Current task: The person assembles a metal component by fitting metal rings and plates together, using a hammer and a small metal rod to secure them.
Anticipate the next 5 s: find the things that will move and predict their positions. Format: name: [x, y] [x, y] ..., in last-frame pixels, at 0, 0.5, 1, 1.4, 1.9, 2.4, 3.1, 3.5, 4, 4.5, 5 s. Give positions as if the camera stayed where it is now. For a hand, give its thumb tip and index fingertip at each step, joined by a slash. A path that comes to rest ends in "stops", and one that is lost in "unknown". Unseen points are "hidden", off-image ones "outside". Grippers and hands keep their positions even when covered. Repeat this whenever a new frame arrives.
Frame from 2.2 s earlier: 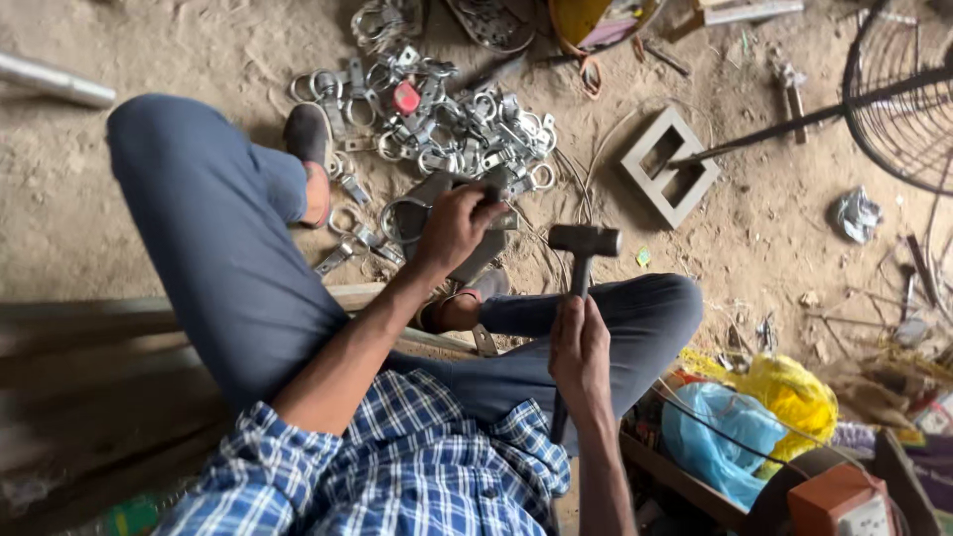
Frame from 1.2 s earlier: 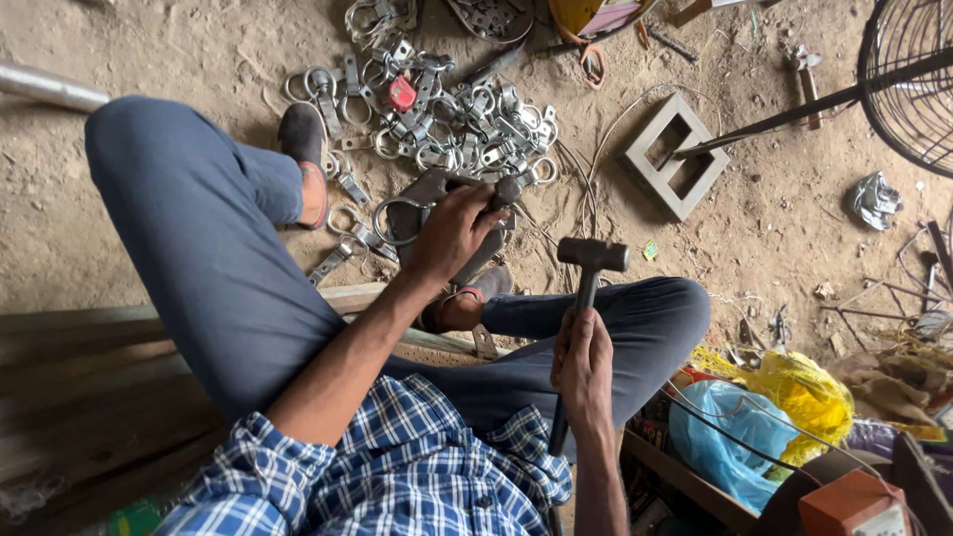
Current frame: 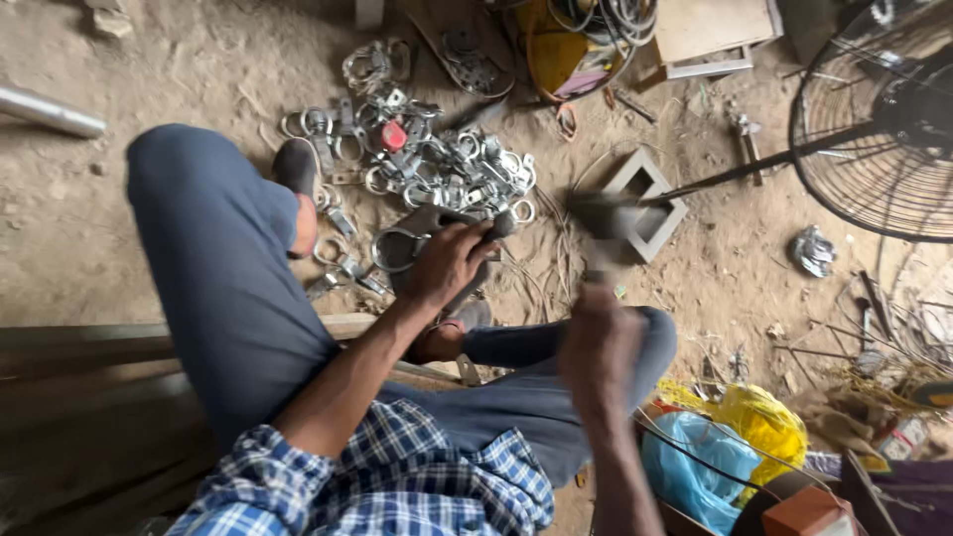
small sledge hammer: [602, 256] [575, 292] [564, 330] [551, 328] [551, 326] [549, 328] [568, 325] [572, 325] [576, 320] [586, 274] [544, 271]
short metal punch rod: [496, 229] [501, 228] [501, 222] [501, 227] [505, 227] [502, 220] [459, 212] [470, 230] [480, 240] [480, 240] [485, 249]
left hand: [497, 242]/[493, 222] [498, 243]/[493, 224] [501, 238]/[497, 223] [502, 241]/[498, 226] [506, 240]/[503, 222] [505, 236]/[497, 224] [477, 226]/[475, 219] [490, 244]/[487, 234] [494, 253]/[491, 239] [492, 254]/[489, 243] [495, 262]/[491, 245]
right hand: [597, 291]/[592, 304] [566, 311]/[557, 331] [555, 343]/[546, 368] [546, 338]/[541, 366] [543, 334]/[543, 367] [536, 341]/[540, 366] [573, 338]/[557, 321] [575, 335]/[558, 318] [589, 332]/[566, 313] [587, 303]/[570, 318] [545, 299]/[545, 312]

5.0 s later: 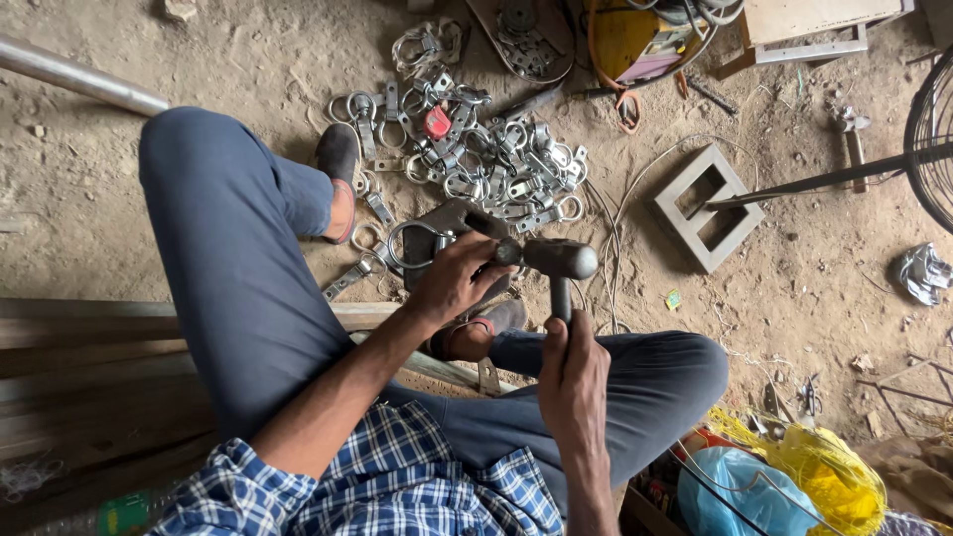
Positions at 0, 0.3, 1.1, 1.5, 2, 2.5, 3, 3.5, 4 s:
small sledge hammer: [560, 289] [555, 293] [562, 302] [573, 309] [610, 291] [591, 321] [620, 365] [553, 285] [550, 283]
short metal punch rod: [502, 256] [507, 260] [512, 253] [513, 258] [512, 255] [510, 231] [391, 144] [390, 208] [393, 207]
left hand: [512, 271]/[509, 253] [511, 274]/[510, 251] [513, 273]/[507, 251] [513, 275]/[510, 250] [512, 269]/[510, 245] [508, 256]/[505, 238] [405, 167]/[416, 174] [390, 196]/[395, 205] [393, 197]/[406, 209]
right hand: [557, 321]/[557, 334] [556, 327]/[558, 340] [555, 332]/[560, 355] [564, 337]/[562, 355] [612, 331]/[595, 342] [575, 361]/[574, 373] [585, 382]/[586, 390] [506, 291]/[530, 295] [504, 293]/[525, 295]

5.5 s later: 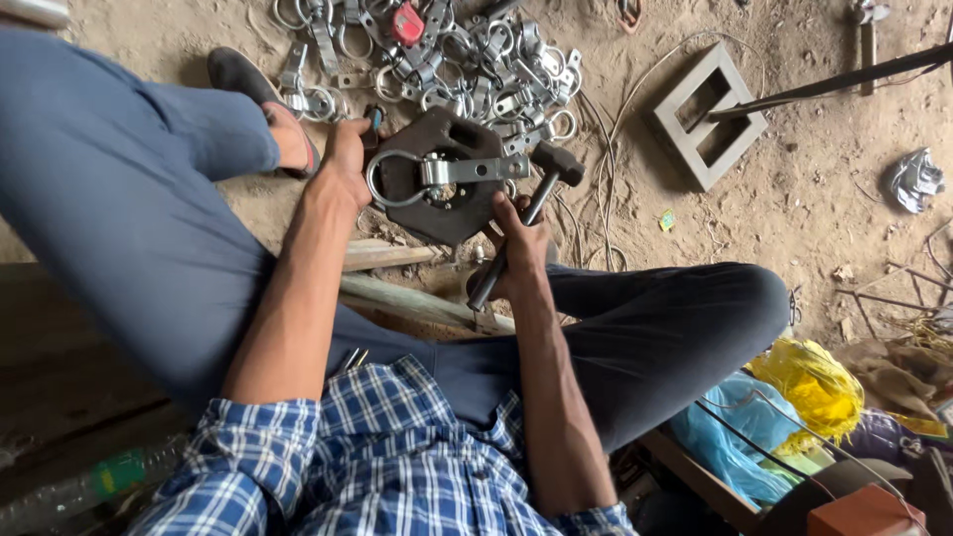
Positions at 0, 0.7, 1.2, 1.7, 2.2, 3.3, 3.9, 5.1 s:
small sledge hammer: [538, 201] [556, 191] [564, 204] [607, 191] [603, 221] [613, 226] [618, 225] [640, 214]
short metal punch rod: [372, 128] [382, 139] [390, 134] [361, 180] [362, 148] [509, 182] [521, 184] [550, 179]
metal ring clamp with strap: [442, 173] [442, 173] [442, 173] [482, 194] [476, 199] [513, 198] [492, 187] [458, 177]
dark hexagonal iron weight plate: [439, 179] [460, 186] [474, 188] stops
left hand: [366, 121]/[384, 133] [376, 140]/[403, 148] [389, 132]/[415, 142] [397, 191]/[382, 212] [401, 179]/[384, 178] [538, 202]/[540, 180] [535, 204]/[535, 190] [550, 203]/[546, 192]
right hand: [500, 201]/[512, 205] [518, 193]/[528, 204] [536, 195]/[537, 202] [552, 181]/[576, 187] [550, 220]/[569, 231] [582, 211]/[583, 228] [590, 209]/[589, 228] [629, 228]/[601, 235]

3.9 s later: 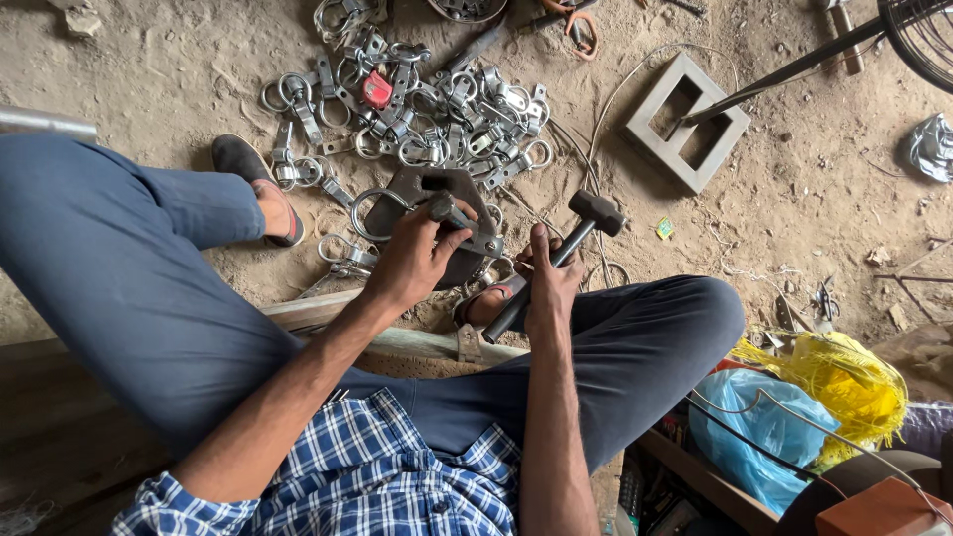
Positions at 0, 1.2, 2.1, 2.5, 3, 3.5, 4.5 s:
small sledge hammer: [573, 243] [583, 229] [833, 398] [582, 264] [552, 230] [557, 229] [552, 235]
short metal punch rod: [453, 216] [487, 208] [493, 227] [483, 219] [381, 201] [436, 204] [472, 222]
metal ring clamp with strap: [424, 223] [406, 218] [406, 218] [406, 218] [443, 232] [438, 227] [413, 228]
left hand: [469, 234]/[468, 220] [488, 231]/[488, 221] [486, 242]/[495, 218] [475, 233]/[487, 216] [405, 209]/[413, 202] [457, 222]/[461, 208] [478, 238]/[478, 223]
right hand: [538, 230]/[549, 249] [573, 245]/[550, 255] [607, 315]/[596, 329] [570, 294]/[551, 312] [502, 248]/[527, 262] stops

